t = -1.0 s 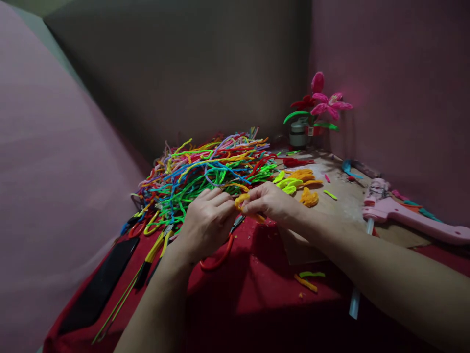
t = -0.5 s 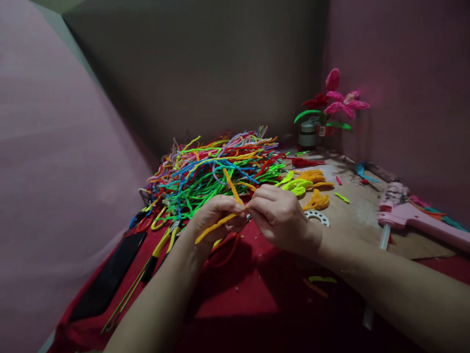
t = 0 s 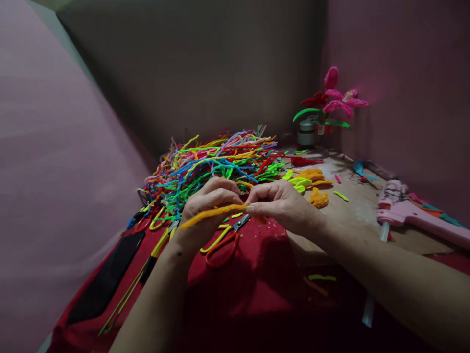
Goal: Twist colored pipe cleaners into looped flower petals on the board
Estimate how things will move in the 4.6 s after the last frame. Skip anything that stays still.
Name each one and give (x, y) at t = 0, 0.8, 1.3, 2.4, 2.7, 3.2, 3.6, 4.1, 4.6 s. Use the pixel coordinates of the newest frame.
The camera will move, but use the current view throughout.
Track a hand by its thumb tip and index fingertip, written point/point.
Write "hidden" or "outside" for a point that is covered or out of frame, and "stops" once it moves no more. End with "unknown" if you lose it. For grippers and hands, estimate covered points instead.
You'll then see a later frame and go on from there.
orange pipe cleaner petal: (239, 207) (244, 196) (247, 198) (248, 203) (245, 202) (246, 200) (244, 200) (245, 191) (239, 196)
left hand: (242, 209)/(243, 209) (243, 197)/(241, 200) (245, 202)/(243, 207) (251, 199)/(246, 201) (245, 194)/(241, 198) (245, 194)/(244, 197) (244, 189)/(243, 197) (249, 191)/(248, 200) (244, 191)/(242, 199)
right hand: (247, 209)/(249, 216) (248, 200)/(249, 208) (249, 204)/(250, 212) (253, 200)/(251, 210) (246, 204)/(248, 215) (247, 209)/(254, 217) (245, 205)/(248, 217) (246, 202)/(248, 216) (243, 201)/(239, 214)

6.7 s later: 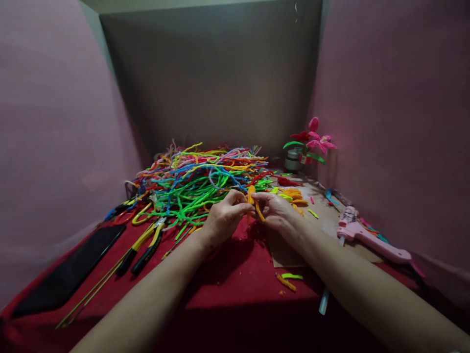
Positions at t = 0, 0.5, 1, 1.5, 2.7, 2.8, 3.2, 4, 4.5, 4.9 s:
left hand: (245, 211)/(257, 211) (250, 210)/(254, 209) (244, 209)/(246, 211) (243, 210)/(242, 216) (249, 212)/(241, 192) (249, 212)/(242, 192) (254, 212)/(251, 196) (252, 205)/(249, 211) (251, 201)/(251, 206) (243, 200)/(243, 207)
right hand: (251, 198)/(254, 196) (248, 201)/(250, 202) (246, 204)/(249, 207) (247, 207)/(247, 212) (246, 208)/(250, 212) (245, 208)/(249, 212) (247, 201)/(252, 205) (250, 196)/(254, 201) (252, 191)/(255, 196) (245, 201)/(246, 205)

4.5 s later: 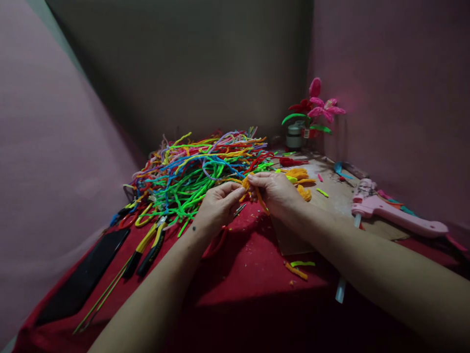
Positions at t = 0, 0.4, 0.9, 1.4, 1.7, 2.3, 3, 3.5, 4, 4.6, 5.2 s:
orange pipe cleaner petal: (248, 184) (240, 181) (233, 180) (238, 181) (236, 183) (236, 182) (245, 188) (247, 192) (245, 192) (243, 189) (246, 188)
left hand: (247, 188)/(248, 193) (238, 188)/(240, 196) (234, 188)/(234, 190) (242, 196)/(241, 194) (242, 197)/(241, 195) (243, 194)/(239, 192) (243, 195)/(247, 191) (244, 196)/(246, 194) (237, 199)/(241, 200) (244, 197)/(245, 197) (249, 198)/(245, 205)
right hand: (247, 177)/(251, 183) (240, 189)/(242, 193) (240, 189)/(247, 188) (242, 182)/(246, 183) (242, 188)/(242, 192) (239, 190)/(239, 193) (240, 179)/(243, 182) (241, 181)/(245, 189) (242, 180)/(246, 187) (241, 178)/(243, 188) (245, 179)/(250, 185)

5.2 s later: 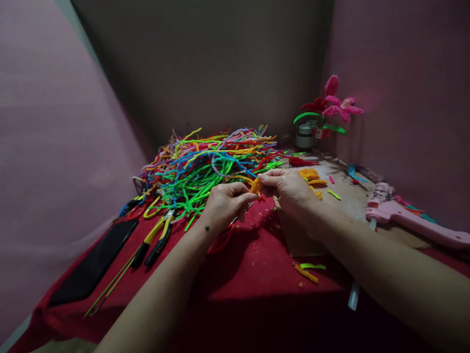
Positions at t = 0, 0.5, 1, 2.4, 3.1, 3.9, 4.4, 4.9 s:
orange pipe cleaner petal: (256, 185) (257, 187) (256, 186) (255, 188) (250, 189) (249, 178) (248, 177) (245, 179)
left hand: (259, 195)/(254, 202) (260, 200)/(254, 207) (258, 196)/(255, 203) (251, 193)/(255, 195) (250, 190)/(249, 196) (243, 191)/(246, 194) (243, 192)/(249, 193) (247, 187)/(250, 192)
right hand: (256, 176)/(261, 182) (258, 177)/(264, 182) (256, 174)/(260, 182) (251, 179)/(254, 188) (249, 178)/(252, 187) (248, 188)/(248, 189) (250, 190)/(247, 193) (245, 190)/(239, 190)

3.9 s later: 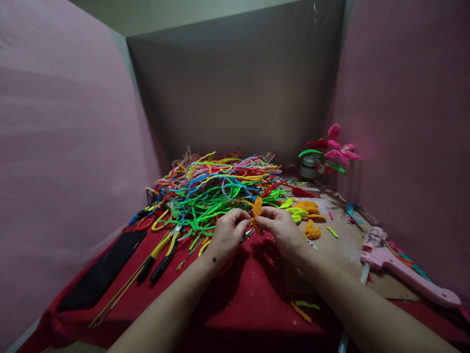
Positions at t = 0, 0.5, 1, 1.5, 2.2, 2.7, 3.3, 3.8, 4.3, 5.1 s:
orange pipe cleaner petal: (256, 209) (256, 208) (253, 210) (255, 211) (253, 215) (251, 217) (246, 213) (249, 213) (251, 217) (265, 204)
left hand: (250, 220)/(252, 222) (250, 221)/(255, 222) (255, 218)/(256, 222) (255, 218)/(258, 220) (256, 219)/(257, 221) (250, 220)/(252, 227) (249, 218)/(251, 221) (255, 217)/(255, 217) (255, 225)/(254, 222) (266, 228)/(262, 235)
right hand: (255, 220)/(255, 220) (257, 222)/(254, 224) (253, 222)/(247, 220) (257, 218)/(259, 222) (259, 224)/(261, 228) (258, 224)/(255, 227) (253, 222)/(250, 227) (251, 223)/(253, 229) (250, 231)/(252, 241) (259, 213)/(258, 215)

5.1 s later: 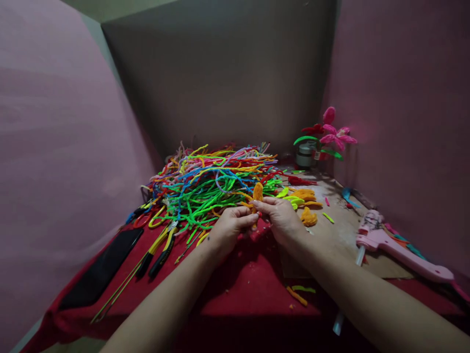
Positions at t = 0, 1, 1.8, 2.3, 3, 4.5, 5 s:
orange pipe cleaner petal: (258, 194) (243, 212) (241, 212) (241, 216) (242, 217) (248, 204) (250, 204)
left hand: (260, 218)/(256, 225) (246, 205)/(244, 210) (249, 219)/(246, 224) (245, 208)/(246, 212) (243, 207)/(241, 214) (250, 217)/(246, 220) (251, 217)/(244, 224)
right hand: (252, 203)/(251, 206) (242, 222)/(250, 231) (243, 230)/(244, 235) (243, 226)/(249, 234) (241, 227)/(247, 236) (246, 213)/(251, 221) (246, 211)/(252, 222)

